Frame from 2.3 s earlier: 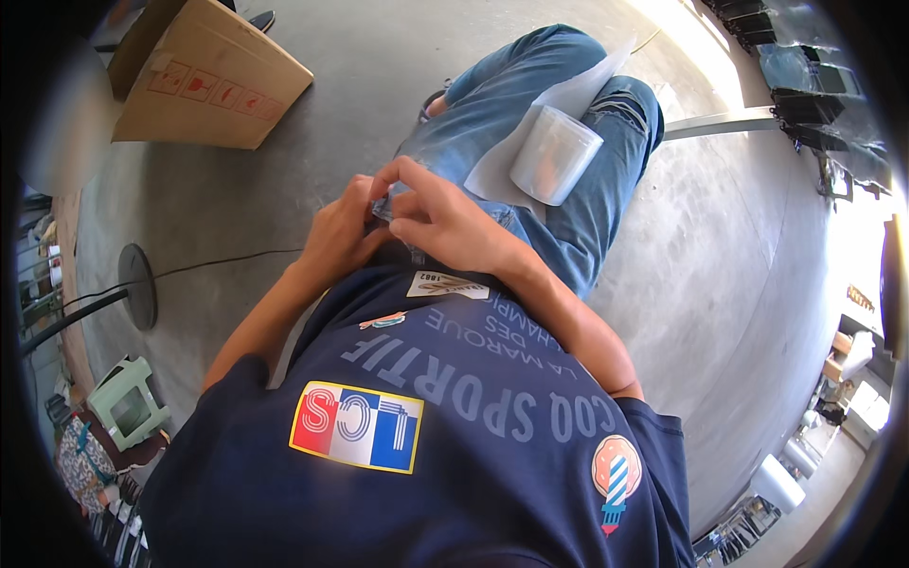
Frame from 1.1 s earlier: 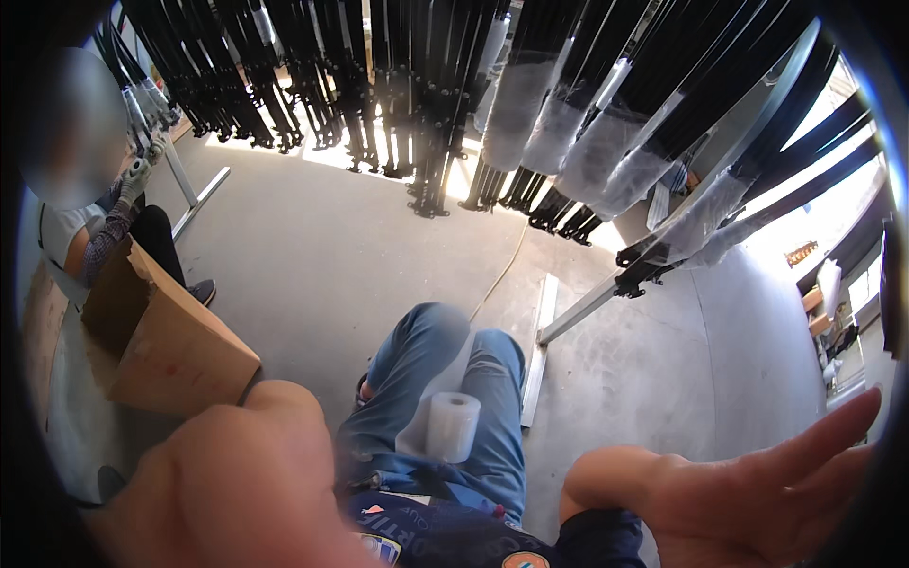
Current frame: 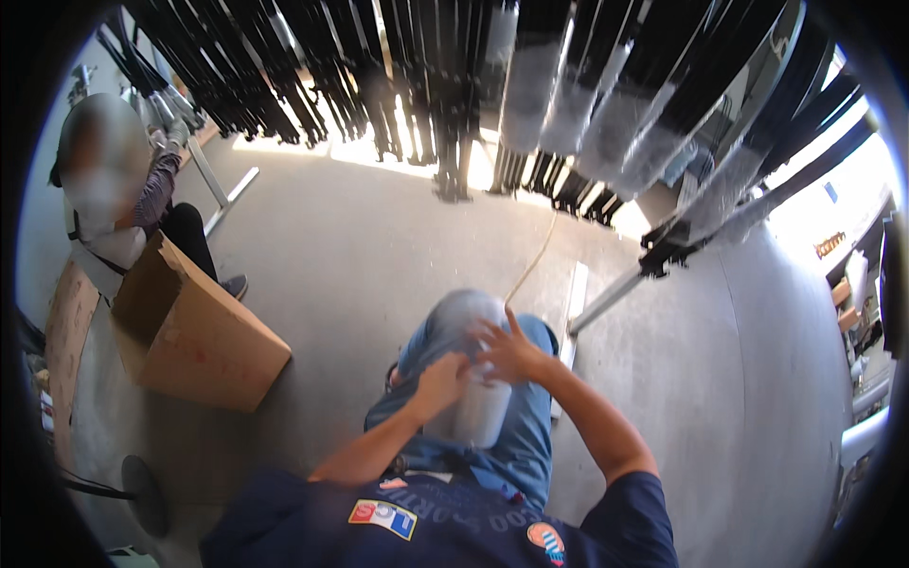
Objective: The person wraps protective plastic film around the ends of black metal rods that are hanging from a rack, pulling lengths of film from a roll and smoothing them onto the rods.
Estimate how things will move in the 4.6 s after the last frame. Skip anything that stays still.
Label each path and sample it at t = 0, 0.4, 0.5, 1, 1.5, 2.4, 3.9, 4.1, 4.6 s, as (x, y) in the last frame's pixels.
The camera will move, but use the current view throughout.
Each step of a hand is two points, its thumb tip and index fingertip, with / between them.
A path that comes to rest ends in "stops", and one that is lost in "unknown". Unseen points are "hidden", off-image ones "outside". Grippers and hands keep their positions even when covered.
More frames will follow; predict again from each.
white translucent wrapping sheet: (476, 372) (512, 360) (526, 334) (488, 132) (520, 141) (553, 179) (483, 227) (479, 220) (481, 218)
bundle of black metal rods: hidden hidden hidden (435, 63) (435, 63) (494, 80) (506, 105) stops
left hand: (469, 368)/(464, 365) (491, 351)/(487, 348) (490, 333)/(488, 325) (426, 62)/(441, 71) (488, 82)/(510, 96) (446, 28)/(534, 63) (494, 105)/(489, 101) (504, 103)/(498, 103) (473, 98)/(479, 103)
right hand: (489, 374)/(481, 362) (533, 328)/(530, 325) (531, 311)/(528, 294) (497, 122)/(498, 95) (530, 128)/(531, 99) (604, 191)/(584, 160) (493, 153)/(489, 160) (488, 151)/(493, 155) (498, 152)/(501, 161)

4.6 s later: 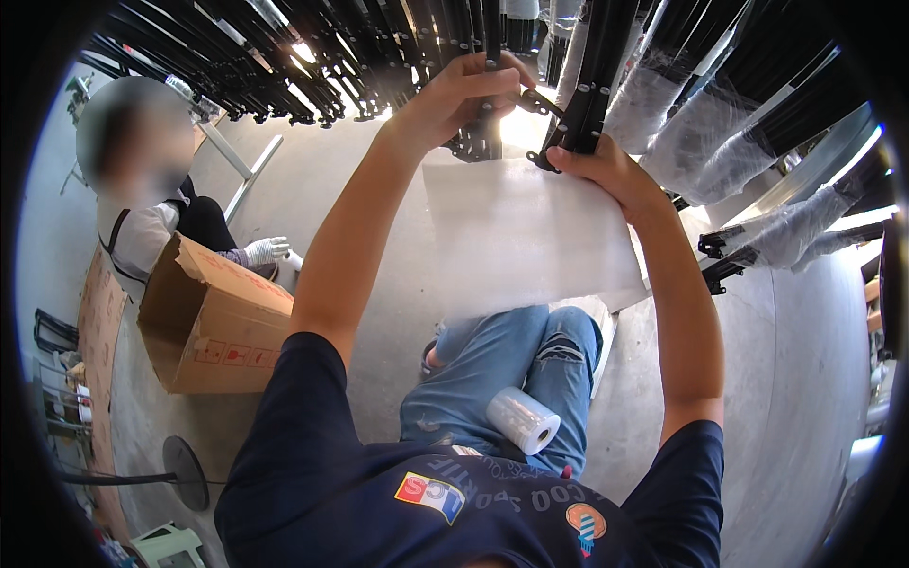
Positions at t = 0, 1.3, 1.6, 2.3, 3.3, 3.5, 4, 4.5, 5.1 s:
white translucent wrapping sheet: (528, 234) (539, 234) (533, 227) (516, 225) (522, 280) (537, 292) (533, 225) (561, 208) (566, 210)
bundle of black metal rods: (561, 78) (553, 85) (547, 79) (543, 72) (540, 74) (543, 72) (536, 63) (537, 68) (544, 73)
left hand: (518, 84)/(525, 88) (561, 146)/(548, 125) (553, 130)/(533, 120) (534, 122)/(527, 106) (546, 139)/(546, 109) (538, 107)/(549, 99) (543, 100)/(548, 85) (491, 138)/(525, 75) (507, 156)/(505, 85)
right hand: (552, 154)/(554, 160) (570, 152)/(568, 129) (555, 140)/(553, 120) (546, 118)/(553, 133) (552, 149)/(550, 122) (553, 185)/(566, 140) (565, 193)/(569, 195) (563, 142)/(564, 143) (573, 134)/(570, 133)

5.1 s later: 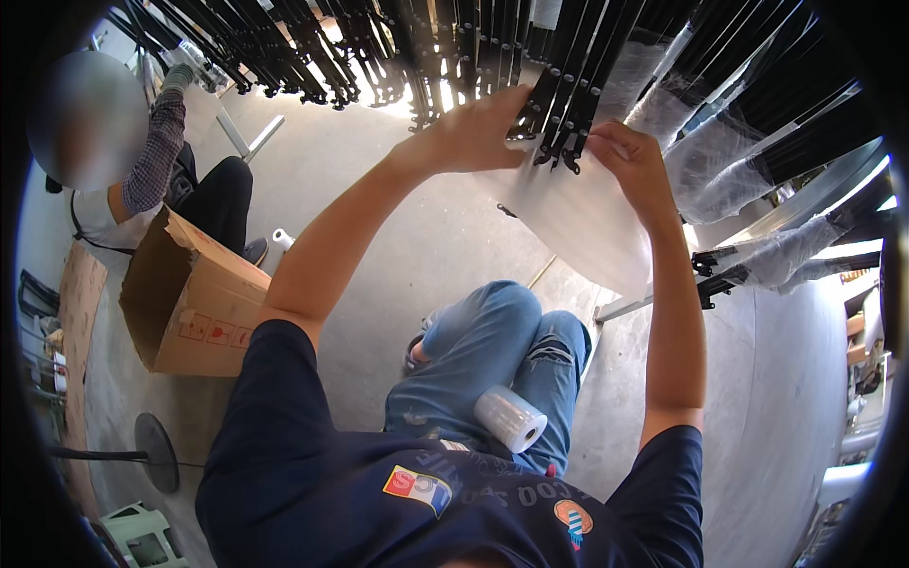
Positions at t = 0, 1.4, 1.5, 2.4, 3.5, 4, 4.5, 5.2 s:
white translucent wrapping sheet: (575, 213) (567, 212) (566, 212) (561, 211) (584, 145) (576, 127) (540, 155) (529, 158)
bundle of black metal rods: (568, 82) (572, 81) (574, 80) (542, 70) (542, 70) (542, 70) (542, 70) (571, 56)
left hand: (524, 155)/(529, 89) (527, 148)/(535, 101) (526, 148)/(536, 101) (521, 79)/(519, 82) (497, 70)/(488, 69) (502, 79)/(493, 78) (498, 73)/(492, 77) (528, 82)/(528, 80)
right hand: (590, 142)/(586, 141) (581, 149)/(565, 105) (579, 143)/(567, 99) (587, 174)/(583, 168) (606, 85)/(604, 86) (628, 67)/(609, 57) (596, 81)/(589, 66) (540, 63)/(543, 48)

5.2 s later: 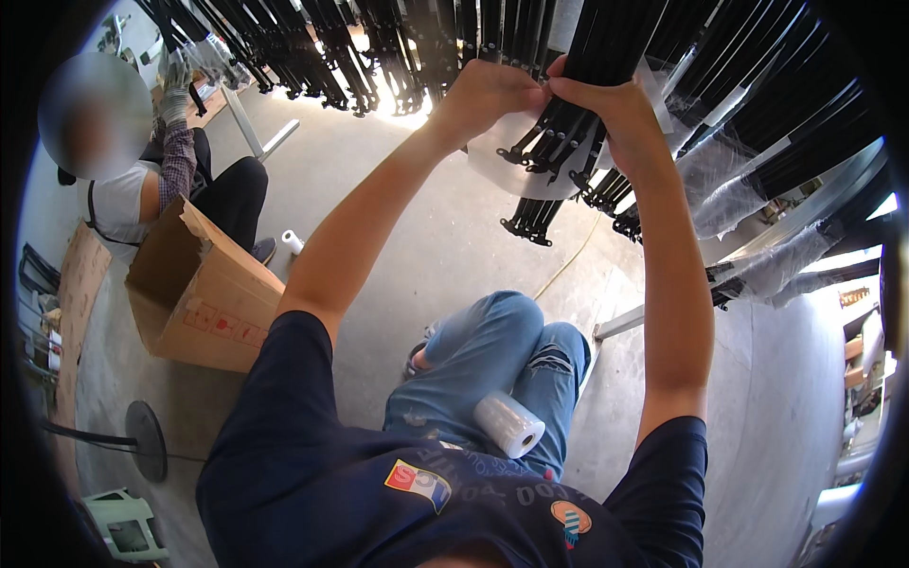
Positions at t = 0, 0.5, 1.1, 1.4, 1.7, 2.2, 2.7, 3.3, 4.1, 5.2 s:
white translucent wrapping sheet: (540, 170) (532, 171) (545, 162) (500, 163) (514, 171) (553, 135) (550, 169) (572, 178) (530, 162) (500, 124)
bundle of black metal rods: (582, 78) (604, 105) (620, 97) (521, 49) (546, 62) (621, 82) (616, 116) (588, 102) (588, 102) (572, 88)
left hand: (543, 100)/(542, 99) (561, 101)/(561, 110) (565, 120)/(561, 116) (471, 90)/(468, 88) (501, 93)/(486, 102) (516, 105)/(512, 99) (575, 118)/(580, 103) (556, 98)/(561, 92) (530, 102)/(544, 71) (533, 96)/(527, 29)
right hand: (555, 84)/(557, 70) (566, 117)/(653, 82) (580, 112)/(616, 77) (515, 96)/(546, 73) (537, 119)/(556, 94) (568, 96)/(576, 97) (608, 118)/(596, 81) (632, 126)/(635, 123) (612, 136)/(626, 120) (586, 77)/(556, 66)

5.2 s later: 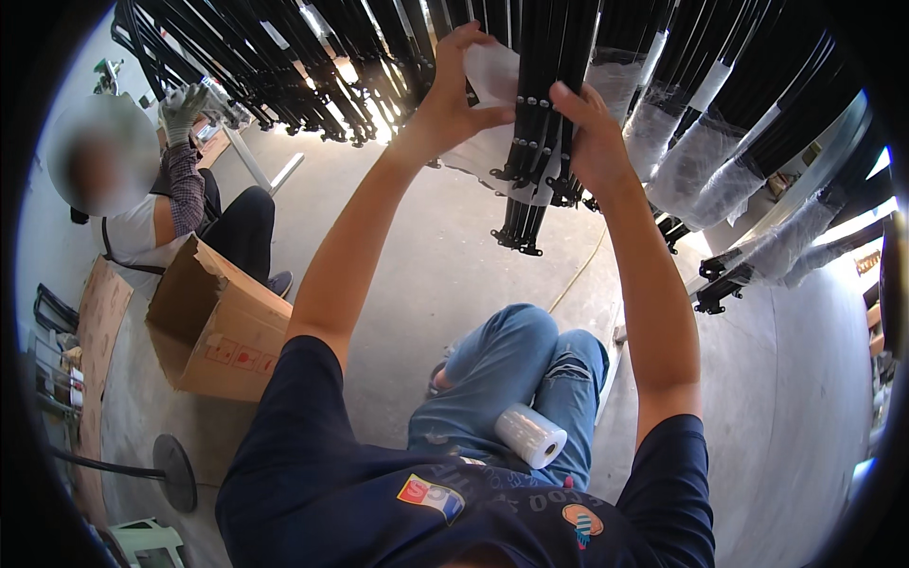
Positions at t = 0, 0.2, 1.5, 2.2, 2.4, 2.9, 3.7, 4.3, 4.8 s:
white translucent wrapping sheet: (486, 142) (481, 139) (471, 167) (501, 189) (529, 197) (557, 186) (537, 185) (482, 156) (466, 158)
bundle of black metal rods: (547, 97) (542, 96) (541, 107) (556, 107) (564, 109) (555, 108) (530, 109) (556, 108) (548, 105)
left hand: (516, 109)/(499, 44) (512, 118)/(496, 77) (509, 123)/(492, 98) (505, 128)/(518, 117) (534, 163)/(522, 122) (584, 158)/(525, 108) (567, 149)/(511, 112) (431, 100)/(513, 99) (456, 238)/(454, 212)
right hand: (559, 83)/(532, 76) (538, 109)/(527, 81) (571, 151)/(536, 134) (569, 156)/(542, 137) (570, 154)/(541, 142) (572, 158)/(554, 143) (570, 201)/(566, 197) (532, 153)/(532, 134) (519, 150)/(519, 144)

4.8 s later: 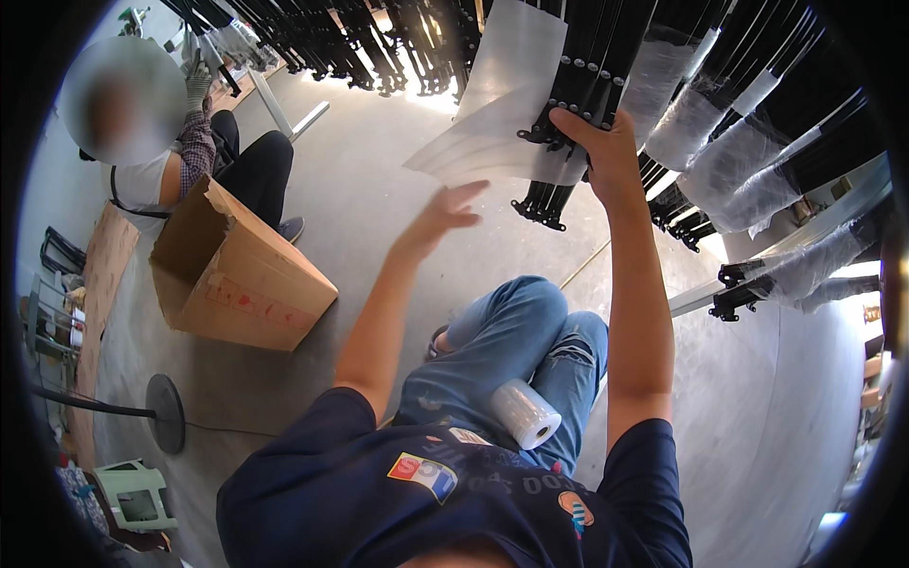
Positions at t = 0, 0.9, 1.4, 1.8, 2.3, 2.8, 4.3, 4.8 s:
white translucent wrapping sheet: (497, 114) (499, 128) (498, 85) (503, 79) (489, 81) (489, 87) (513, 68) (500, 78)
bundle of black metal rods: (591, 71) (584, 66) (578, 61) (578, 65) (574, 62) (576, 65) (581, 65) (588, 67)
left hand: (476, 197)/(476, 172) (550, 168)/(571, 164) (570, 158)/(587, 138) (552, 169)/(581, 170) (556, 173)/(556, 174) (562, 178)/(566, 181) (518, 70)/(472, 23) (505, 113)/(540, 98)
right hand: (555, 113)/(555, 108) (550, 110)/(552, 109) (589, 101)/(556, 110) (604, 154)/(573, 102) (573, 157)/(553, 107) (594, 154)/(562, 111) (533, 139)/(541, 115) (544, 149)/(552, 109)

